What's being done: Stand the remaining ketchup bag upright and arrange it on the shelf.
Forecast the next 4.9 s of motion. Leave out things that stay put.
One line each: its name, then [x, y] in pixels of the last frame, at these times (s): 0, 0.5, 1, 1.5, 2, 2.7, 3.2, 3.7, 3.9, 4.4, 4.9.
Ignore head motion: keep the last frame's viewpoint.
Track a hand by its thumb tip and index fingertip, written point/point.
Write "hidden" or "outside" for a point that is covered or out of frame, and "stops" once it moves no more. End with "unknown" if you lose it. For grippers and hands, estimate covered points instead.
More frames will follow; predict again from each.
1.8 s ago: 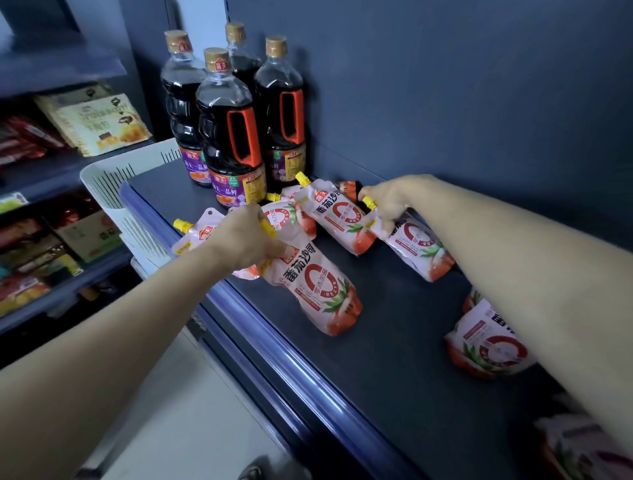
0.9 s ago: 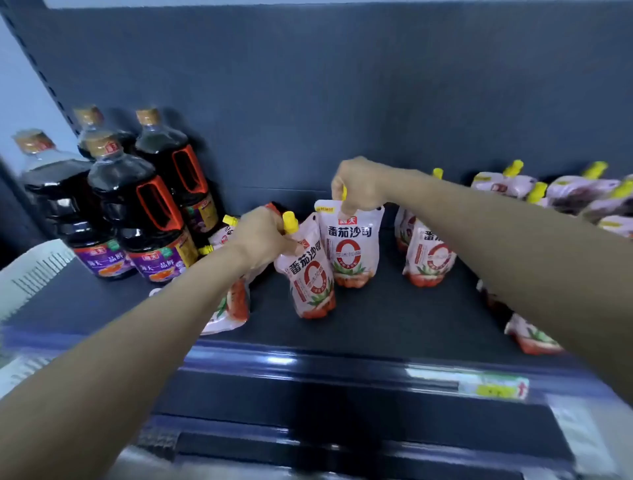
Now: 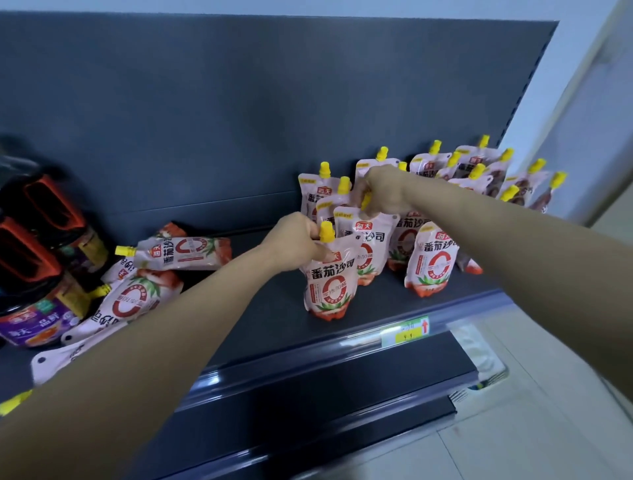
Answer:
pink ketchup pouch: [331, 277] [359, 271] [355, 280] stops
pink ketchup pouch: [368, 242] [317, 227] stops
pink ketchup pouch: [181, 252] [181, 252] [181, 252] [181, 252] [189, 253] [209, 236] [231, 203] [232, 185] [218, 187] stops
pink ketchup pouch: [64, 358] [64, 358] [64, 358] [64, 358] [111, 360] [147, 301] [180, 274] [223, 233] [234, 228] [226, 228] [196, 236]
left hand: [333, 260]/[326, 254] [360, 252]/[360, 249] [246, 204]/[244, 195] [59, 297]/[53, 282] [42, 379]/[15, 366] [111, 291]/[89, 292] [183, 246]/[170, 245] [228, 217]/[218, 217] [241, 210]/[233, 211] [235, 211]/[231, 207] [114, 230]/[113, 206]
right hand: [362, 217]/[356, 205] [385, 185]/[387, 186] [284, 180]/[283, 178] [168, 241]/[153, 234] [162, 268]/[116, 253] [191, 223]/[180, 211] [239, 190]/[242, 182] [251, 178]/[241, 168] [257, 173]/[248, 158] [239, 155]/[227, 145] [174, 185]/[164, 174]

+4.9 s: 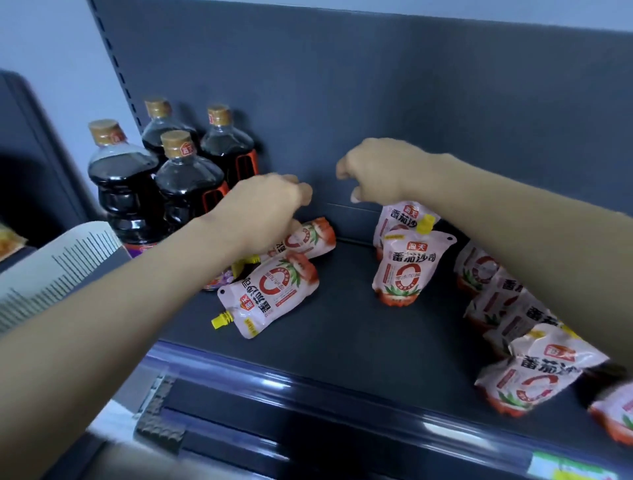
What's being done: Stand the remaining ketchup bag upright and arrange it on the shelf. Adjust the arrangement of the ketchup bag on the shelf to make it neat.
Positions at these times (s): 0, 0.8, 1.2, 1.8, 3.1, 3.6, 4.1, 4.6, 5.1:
pink ketchup pouch: [269, 292] [269, 292] [287, 288] [284, 275] [352, 323] [393, 343] [386, 338] stops
pink ketchup pouch: [302, 240] [302, 240] [301, 247] [309, 233] [413, 301] [426, 284] [442, 299] stops
left hand: [299, 221]/[304, 198] [246, 314]/[218, 315] [249, 318]/[223, 320] [248, 273]/[242, 267] [361, 294]/[358, 300] [405, 320]/[406, 318] [464, 276]/[465, 253] outside unknown
right hand: [359, 192]/[351, 177] [277, 250]/[270, 238] [276, 260]/[264, 240] [288, 236]/[289, 219] [439, 267]/[442, 273] [453, 254]/[449, 261] [545, 254]/[520, 240] outside unknown

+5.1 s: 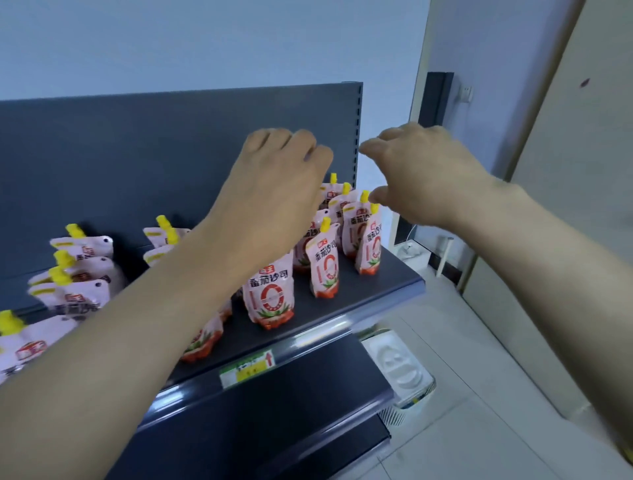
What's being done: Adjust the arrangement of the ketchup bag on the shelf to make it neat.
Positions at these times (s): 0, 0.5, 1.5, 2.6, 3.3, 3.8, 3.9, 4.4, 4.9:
pink ketchup pouch: [370, 244] [370, 244] [376, 238] [390, 256] stops
pink ketchup pouch: [356, 223] [356, 223] [371, 206] [377, 218] [379, 217] [383, 216] [383, 216] [385, 214] [377, 221]
left hand: [310, 184]/[316, 153] [372, 217]/[366, 194] [367, 231]/[366, 228] [384, 251]/[383, 248] [387, 254]/[384, 250] [385, 254]/[382, 252] [386, 255]/[383, 251] [364, 216]/[365, 202] [370, 222]/[364, 217]
right hand: [375, 179]/[369, 149] [410, 199]/[403, 182] [373, 209]/[383, 207] [378, 221]/[375, 225] [377, 215]/[375, 222] [379, 216]/[381, 221] [379, 216]/[381, 221] [393, 192]/[381, 191] [354, 200]/[343, 198]

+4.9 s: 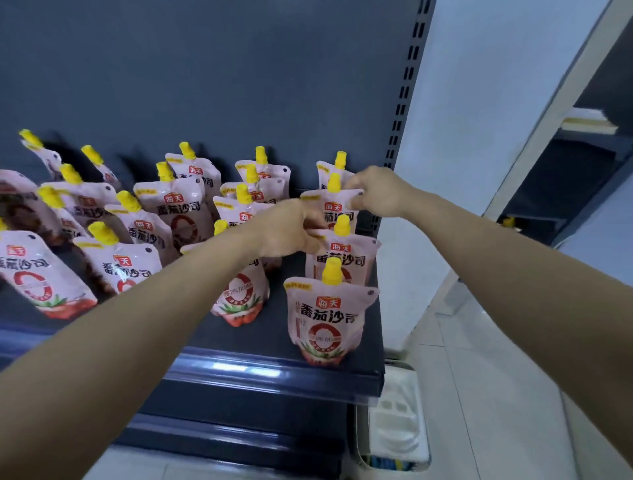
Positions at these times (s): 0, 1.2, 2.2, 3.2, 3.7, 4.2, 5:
pink ketchup pouch: [327, 320] [327, 320] [327, 320] [327, 320] [327, 322] [332, 320] [342, 329]
pink ketchup pouch: [341, 255] [339, 255] [339, 255] [339, 255] [339, 255] [342, 253] [332, 267]
pink ketchup pouch: [332, 206] [341, 210] [347, 217] [342, 212] stops
pink ketchup pouch: [334, 174] [334, 174] [350, 182] stops
left hand: [326, 251]/[328, 239] [327, 200]/[336, 198] [327, 210]/[319, 212] [326, 181]/[328, 182] [316, 297]/[320, 292] [325, 297]/[300, 294] [209, 263]/[214, 235]
right hand: [351, 205]/[343, 195] [392, 178]/[377, 174] [368, 180]/[377, 181] [378, 160]/[375, 154] [364, 173]/[361, 182] [340, 241]/[354, 245] [273, 206]/[269, 190]

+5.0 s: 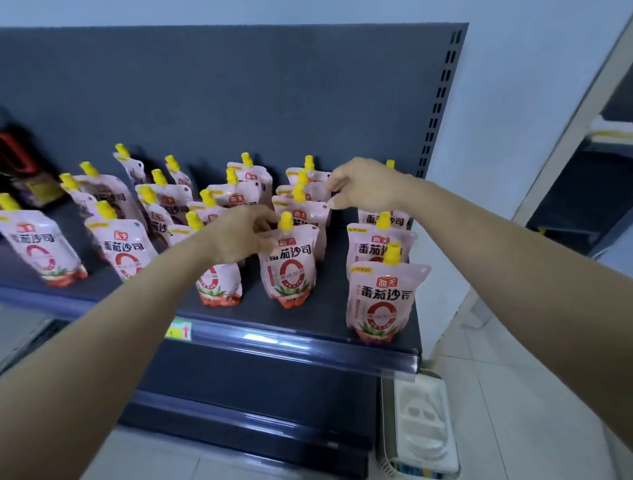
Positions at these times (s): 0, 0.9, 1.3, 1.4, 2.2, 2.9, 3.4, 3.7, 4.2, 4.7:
pink ketchup pouch: [290, 265] [291, 289] [289, 288] stops
pink ketchup pouch: [302, 216] [295, 221] [296, 224] [296, 223] [290, 234] stops
pink ketchup pouch: [213, 215] [213, 215] [213, 215] [213, 215] [209, 217] [206, 218] [208, 220] [194, 219] [189, 219] [219, 225]
left hand: [276, 247]/[278, 226] [280, 249]/[278, 259] [280, 248]/[276, 261] [280, 246]/[276, 259] [232, 206]/[238, 204] [184, 243]/[186, 248] [180, 247]/[188, 250] [180, 253]/[179, 258] [174, 197]/[183, 196] [210, 212]/[211, 208]
right hand: [330, 201]/[324, 189] [311, 205]/[309, 209] [308, 212]/[310, 209] [309, 212]/[310, 208] [299, 178]/[301, 181] [226, 219]/[241, 207] [231, 212]/[244, 208] [231, 216]/[231, 212] [247, 178]/[246, 176] [246, 184]/[244, 179]

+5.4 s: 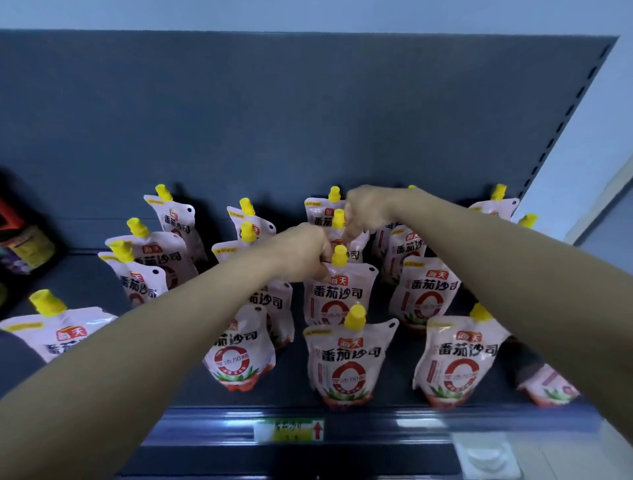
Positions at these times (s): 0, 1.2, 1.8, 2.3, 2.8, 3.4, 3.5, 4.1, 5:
pink ketchup pouch: [237, 348] [237, 348] [237, 348] [237, 348] [227, 349] [213, 368] [216, 366] [207, 367] [207, 367]
pink ketchup pouch: [272, 309] [272, 309] [272, 309] [272, 309] [261, 299] [230, 292] [230, 291] [232, 291] [220, 296]
left hand: [325, 276]/[311, 273] [324, 236]/[314, 235] [316, 227]/[317, 224] [250, 226]/[241, 225] [208, 332]/[189, 333] [206, 345]/[198, 347] [209, 344]/[199, 345] [184, 289]/[187, 303] [222, 258]/[201, 274]
right hand: [338, 240]/[356, 233] [352, 210]/[355, 211] [356, 199]/[363, 192] [260, 239]/[266, 240] [248, 275]/[259, 272] [226, 265]/[230, 260] [227, 268]/[227, 260] [221, 268]/[217, 262] [219, 230]/[235, 235]

